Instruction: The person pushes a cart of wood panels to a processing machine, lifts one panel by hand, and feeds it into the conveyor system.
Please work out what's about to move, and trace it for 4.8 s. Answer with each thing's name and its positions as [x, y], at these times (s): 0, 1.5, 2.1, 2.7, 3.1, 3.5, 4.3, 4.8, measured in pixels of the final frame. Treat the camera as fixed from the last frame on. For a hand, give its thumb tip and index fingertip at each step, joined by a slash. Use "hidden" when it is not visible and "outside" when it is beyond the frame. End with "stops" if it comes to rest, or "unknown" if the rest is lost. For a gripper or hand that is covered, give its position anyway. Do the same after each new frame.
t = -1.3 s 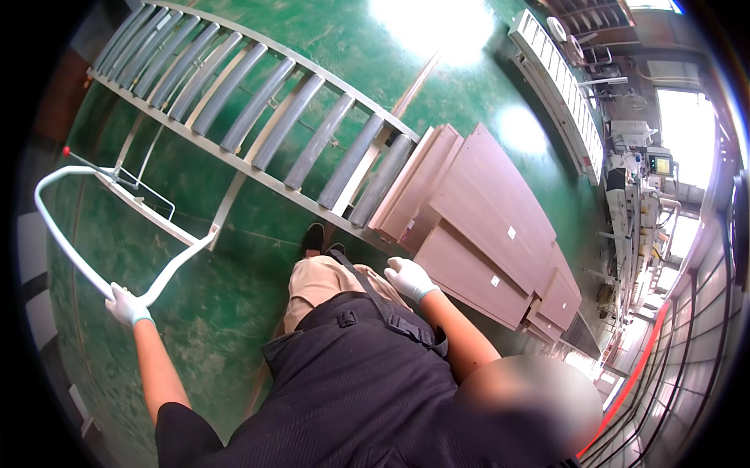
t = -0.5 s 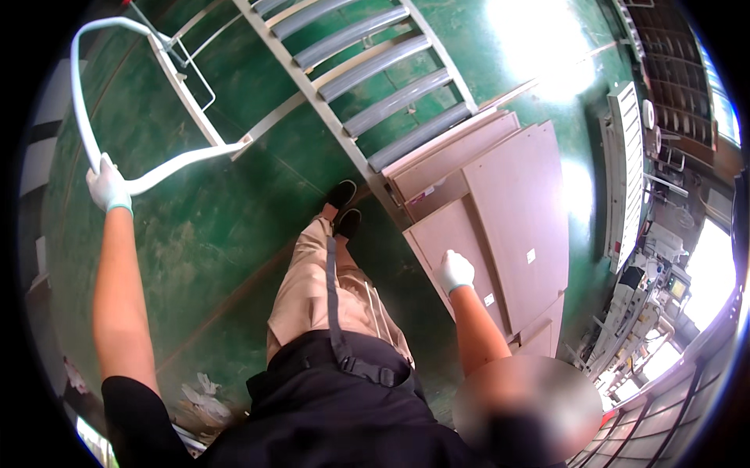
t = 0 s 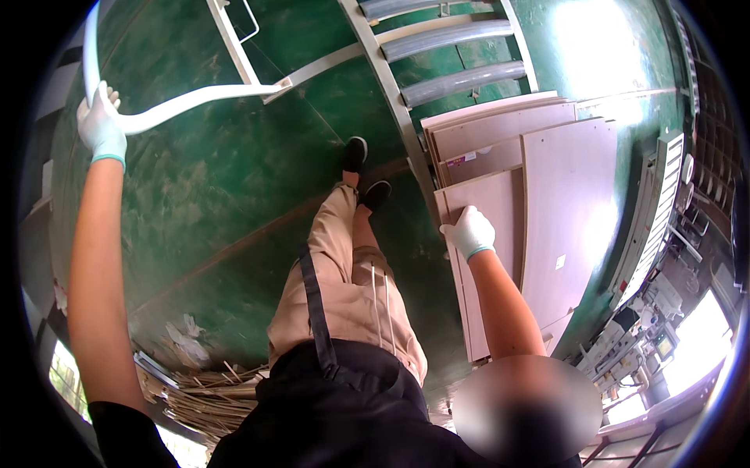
roller cart with white handle: [346, 41] outside outside outside outside hidden outside [120, 7]
stack of brown wood panels: [533, 240] [520, 133] [506, 76] [481, 22] [485, 45] stops
left hand: [101, 84]/[103, 88] [122, 133]/[113, 122] [133, 136]/[117, 136] [140, 124]/[127, 125] [130, 116]/[128, 111] [109, 131]/[117, 101] unknown
right hand: [444, 229]/[464, 220] [392, 87]/[417, 82] [357, 20]/[377, 19] outside [249, 115]/[261, 115] [159, 102]/[175, 90] [101, 195]/[113, 184] [139, 243]/[159, 238]

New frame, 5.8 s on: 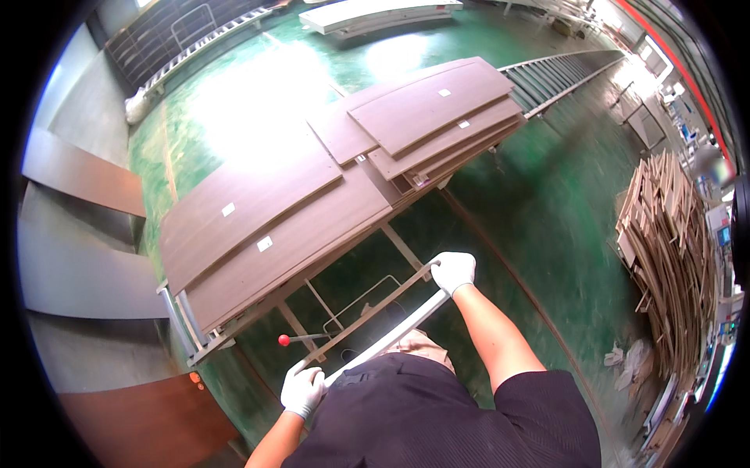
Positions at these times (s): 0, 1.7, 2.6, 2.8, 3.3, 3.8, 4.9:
roller cart with white handle: [340, 271] [347, 251] [382, 237] [386, 233] [445, 230] [449, 217] [429, 199]
stack of brown wood panels: [334, 173] [319, 197] [301, 192] [288, 198] [305, 182] stops
left hand: [320, 375]/[321, 373] [290, 300]/[268, 277] [262, 303]/[250, 275] [253, 302]/[239, 277] [308, 332]/[319, 341] [332, 342]/[311, 340] [459, 223]/[451, 226]
right hand: [435, 264]/[442, 269] [457, 256]/[459, 262] [479, 236]/[482, 239] [480, 228]/[484, 232] [497, 211]/[497, 222] [511, 201]/[512, 210] [498, 213]/[499, 216]

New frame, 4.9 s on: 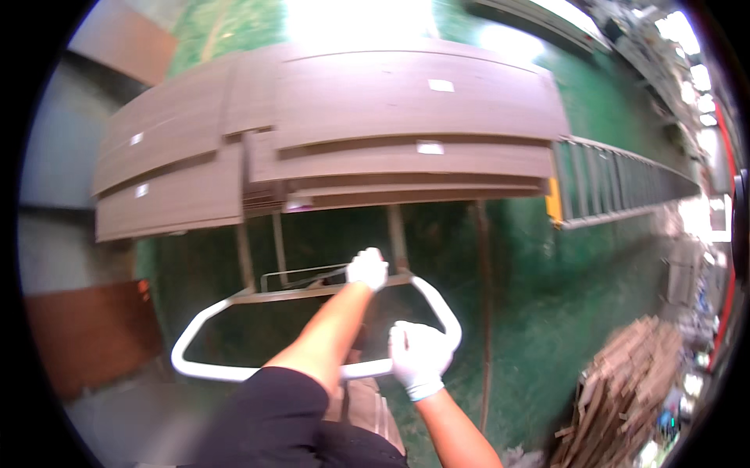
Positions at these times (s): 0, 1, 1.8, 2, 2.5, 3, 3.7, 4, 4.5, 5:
roller cart with white handle: [322, 246] [330, 262] [327, 278] [305, 282] [285, 295] [304, 282] [346, 256] [372, 241] [363, 217] [375, 197]
left hand: [385, 265]/[375, 261] [278, 299]/[264, 272] [334, 333]/[327, 337] [339, 333]/[330, 337] [352, 329]/[341, 331] [348, 319]/[337, 321] [379, 309]/[378, 312] [378, 305]/[372, 314] [387, 289]/[375, 302] [424, 278]/[403, 290]
right hand: [397, 330]/[399, 332] [398, 312]/[397, 318] [391, 319]/[396, 320] [392, 317]/[398, 317] [400, 316]/[406, 310] [396, 311]/[406, 306] [476, 263]/[475, 254] [541, 282]/[538, 290] [528, 262]/[526, 261] [522, 212]/[519, 215]

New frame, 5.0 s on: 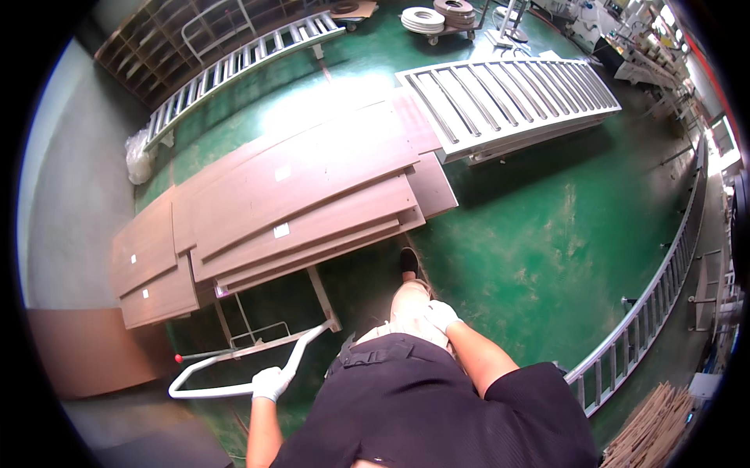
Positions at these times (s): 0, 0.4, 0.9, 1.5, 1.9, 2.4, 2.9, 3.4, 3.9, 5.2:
roller cart with white handle: [267, 307] [264, 298] [263, 286] stops
stack of brown wood panels: [264, 211] [264, 211] [294, 186] [326, 175] [318, 178] [314, 167] [322, 157] [332, 148] [345, 143] [379, 129]
left hand: [292, 371]/[281, 380] [291, 360]/[286, 365] [336, 181]/[331, 174] [358, 138]/[353, 118] [350, 140]/[345, 119] [349, 127]/[345, 108] [357, 118]/[354, 99] [374, 111]/[368, 93] [389, 98]/[384, 82] [439, 81]/[433, 68]
right hand: [422, 310]/[425, 313] [431, 225]/[434, 233] [415, 216]/[417, 227] [419, 214]/[401, 227] [413, 215]/[394, 231] [410, 212]/[401, 223] [418, 196]/[403, 212] [435, 189]/[418, 198] [450, 174]/[431, 181] [513, 65]/[512, 69]

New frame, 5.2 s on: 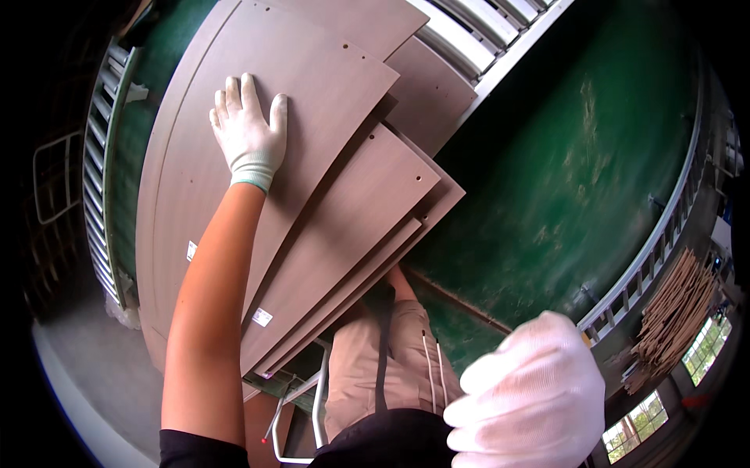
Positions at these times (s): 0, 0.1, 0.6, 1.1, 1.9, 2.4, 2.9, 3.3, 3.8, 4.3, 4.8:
stack of brown wood panels: [264, 181] [267, 172] [280, 141] [288, 118] [287, 67] [324, 3] outside outside stops
left hand: [277, 97]/[244, 75] [284, 88]/[249, 66] [327, 45]/[290, 21] [362, 8]/outside outside outside outside unknown
right hand: outside/[467, 467] outside/[497, 467] unknown

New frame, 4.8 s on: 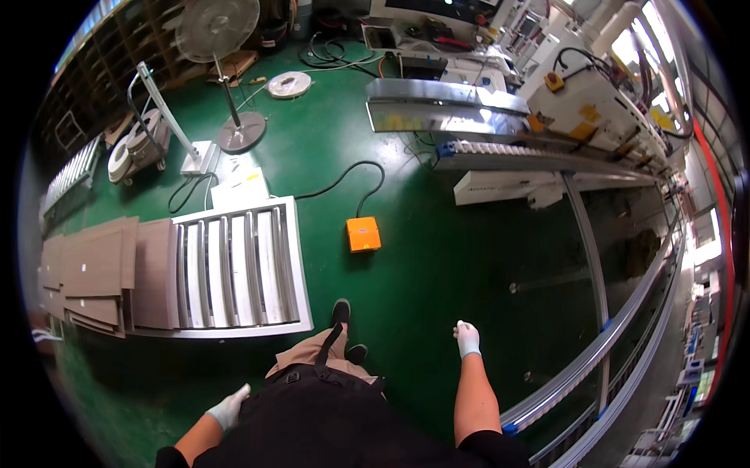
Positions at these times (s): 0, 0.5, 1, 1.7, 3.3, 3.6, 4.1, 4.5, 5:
stack of brown wood panels: [100, 275] [100, 275] [100, 275] [100, 275] [146, 233] [151, 249] [153, 243] [154, 242] [149, 236]
left hand: [244, 383]/[261, 398] [287, 344]/[287, 351] [341, 268]/[330, 289] [350, 324]/[366, 350] [186, 255]/[182, 256] [201, 261]/[174, 270] [212, 262]/[178, 271] [210, 262]/[175, 272] [228, 271]/[193, 264]
right hand: [458, 321]/[455, 324] [446, 327]/[441, 323] [477, 230]/[468, 230] [447, 123]/[440, 150] [432, 130]/[437, 139] stops

